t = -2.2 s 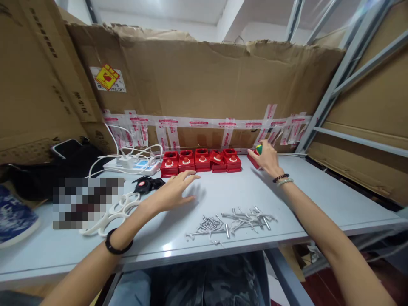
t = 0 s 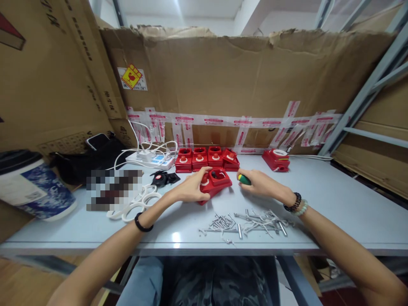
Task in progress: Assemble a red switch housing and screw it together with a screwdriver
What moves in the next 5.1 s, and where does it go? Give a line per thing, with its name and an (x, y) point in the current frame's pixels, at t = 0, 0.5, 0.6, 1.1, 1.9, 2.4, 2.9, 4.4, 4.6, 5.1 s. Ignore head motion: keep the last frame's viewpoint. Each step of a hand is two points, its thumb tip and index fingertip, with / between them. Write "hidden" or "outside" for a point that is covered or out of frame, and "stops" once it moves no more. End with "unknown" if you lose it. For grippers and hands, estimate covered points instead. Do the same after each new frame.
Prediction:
red switch housing cover: (214, 180) (212, 188) (211, 184) (210, 166) (238, 170) (240, 166) (239, 171) (237, 177) stops
red switch housing base: (215, 190) (212, 200) stops
green and yellow screwdriver: (245, 179) (246, 184) (246, 183) (252, 186) (252, 186) (252, 186) (252, 186) hidden hidden hidden
white plastic ring: hidden hidden hidden hidden (140, 192) (151, 175) (220, 167) (223, 175) stops
left hand: (208, 196)/(213, 169) (211, 202)/(216, 179) (211, 199)/(215, 176) (211, 182)/(207, 152) (151, 190)/(144, 186) (158, 177)/(156, 165) (217, 164)/(226, 155) (229, 181)/(228, 162) (226, 177)/(224, 161) (230, 180)/(227, 163)
right hand: (241, 184)/(240, 183) (241, 189)/(239, 184) (241, 188)/(239, 182) (224, 193)/(222, 159) (235, 181)/(237, 161) (238, 176)/(240, 156) (231, 190)/(239, 156) (225, 199)/(237, 164) stops

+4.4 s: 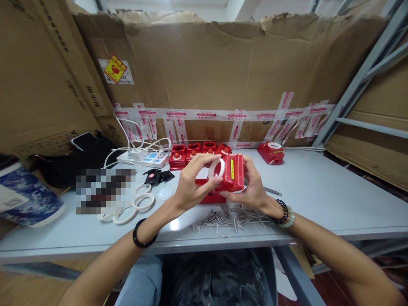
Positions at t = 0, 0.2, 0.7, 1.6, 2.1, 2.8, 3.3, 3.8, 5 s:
red switch housing cover: (231, 173) (231, 173) (231, 174) (235, 185) (232, 183) (231, 180) (232, 180) (238, 177) (241, 186)
white plastic ring: (216, 171) (215, 170) (216, 172) (222, 175) (221, 173) (222, 170) (221, 169) (225, 168) (226, 179)
left hand: (223, 177)/(221, 157) (219, 173)/(217, 156) (223, 176)/(221, 159) (222, 190)/(234, 168) (223, 190)/(232, 162) (219, 184)/(229, 161) (223, 185)/(227, 156) (222, 183)/(231, 163) (221, 187)/(233, 179)
right hand: (220, 195)/(231, 159) (219, 195)/(232, 158) (220, 195)/(231, 158) (238, 171)/(226, 176) (235, 168)/(222, 174) (234, 169)/(224, 170) (233, 167)/(225, 172) (238, 155)/(224, 165) (233, 160)/(224, 178)

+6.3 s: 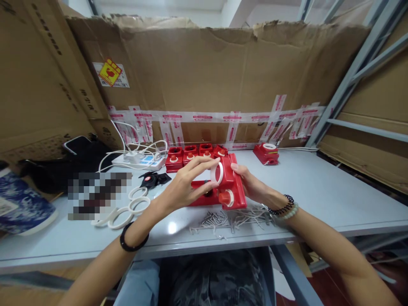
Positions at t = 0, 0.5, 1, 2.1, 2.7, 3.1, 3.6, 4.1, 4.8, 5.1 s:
red switch housing cover: (229, 182) (232, 177) (235, 172) (233, 171) (234, 171) (238, 167) stops
white plastic ring: (217, 174) (218, 180) (229, 158) (227, 162) (228, 161) (232, 158) stops
black square plate with red button: (148, 180) (148, 180) hidden (148, 178) (147, 166) (206, 178) (207, 181) stops
left hand: (216, 183)/(221, 161) (216, 188)/(227, 168) (186, 164)/(189, 146) (156, 168)/(145, 174) (155, 170)/(150, 163) (206, 186)/(211, 167) (207, 190)/(213, 172) (206, 190)/(214, 175) (198, 177)/(202, 165) (168, 192)/(166, 186)

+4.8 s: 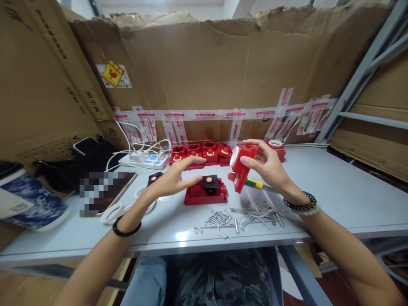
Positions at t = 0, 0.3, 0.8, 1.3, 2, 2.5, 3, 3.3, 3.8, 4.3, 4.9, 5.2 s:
red switch housing cover: (242, 167) (241, 166) (241, 166) (243, 159) (243, 159) (242, 160) (243, 160) (242, 159) (204, 165) (205, 179) (205, 183) (204, 183)
white plastic ring: (235, 157) (234, 157) (234, 156) (241, 148) (240, 148) (239, 149) (240, 149) (239, 148) (203, 157) (210, 173) (209, 178) (209, 179)
clear round disc: (165, 197) (165, 193) (162, 192) (208, 179) (209, 179) (209, 180) (209, 179) (209, 179) hidden hidden hidden hidden
left hand: (201, 176)/(205, 164) (172, 192)/(170, 185) (168, 198)/(168, 187) (205, 184)/(210, 174) (210, 185)/(211, 178) (210, 185)/(211, 178) (211, 185)/(212, 178) (211, 184)/(214, 171) (208, 180)/(208, 150) (206, 193)/(211, 166) (206, 199)/(212, 173) (205, 199)/(212, 173)
right hand: (239, 158)/(243, 144) (239, 157)/(243, 144) (239, 158)/(243, 144) (243, 154)/(254, 141) (243, 154)/(254, 141) (243, 154)/(253, 142) (242, 155)/(252, 142) (243, 154)/(253, 140) (207, 172)/(213, 141) (209, 190)/(206, 178) (211, 192)/(207, 182) (212, 192)/(207, 183)

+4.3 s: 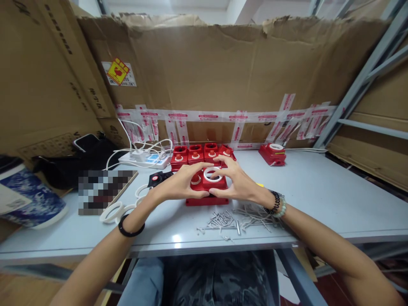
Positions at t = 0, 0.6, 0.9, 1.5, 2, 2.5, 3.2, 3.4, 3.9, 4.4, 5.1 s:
green and yellow screwdriver: (260, 184) (260, 184) (260, 184) (260, 184) (260, 184) (260, 184) (260, 184) hidden hidden hidden (248, 181)
left hand: (209, 193)/(214, 167) (209, 200)/(215, 174) (208, 200)/(215, 174) (208, 202)/(212, 175) stops
right hand: (212, 191)/(209, 179) (214, 193)/(210, 183) (215, 193)/(209, 183) (215, 195)/(210, 185) (216, 198)/(213, 187) (234, 181)/(230, 164) (234, 177)/(229, 169) (217, 188)/(211, 186) (217, 192)/(211, 192) (216, 192)/(209, 192) (245, 183)/(244, 179)

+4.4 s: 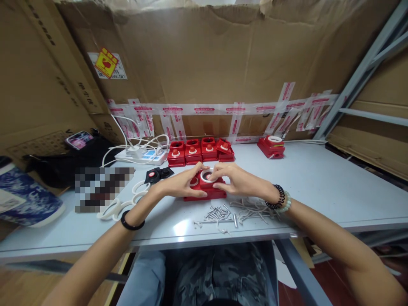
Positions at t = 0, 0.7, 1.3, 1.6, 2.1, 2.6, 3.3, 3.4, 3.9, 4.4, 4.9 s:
green and yellow screwdriver: hidden (245, 174) (237, 167) (234, 168) (251, 152) (245, 144) (243, 146) (243, 146) (242, 146) (224, 145) (224, 146)
small silver screw: hidden hidden hidden (224, 203) (224, 187) (219, 171) (219, 170) (219, 170) (219, 170) hidden hidden
right hand: (213, 186)/(206, 187) (243, 177)/(242, 172) (228, 160)/(237, 158) (225, 164)/(233, 162) (244, 140)/(253, 143) (242, 133)/(249, 138) (241, 136)/(247, 139) (240, 136)/(247, 140) (239, 137)/(246, 141) (213, 138)/(221, 125) (219, 139)/(220, 124)

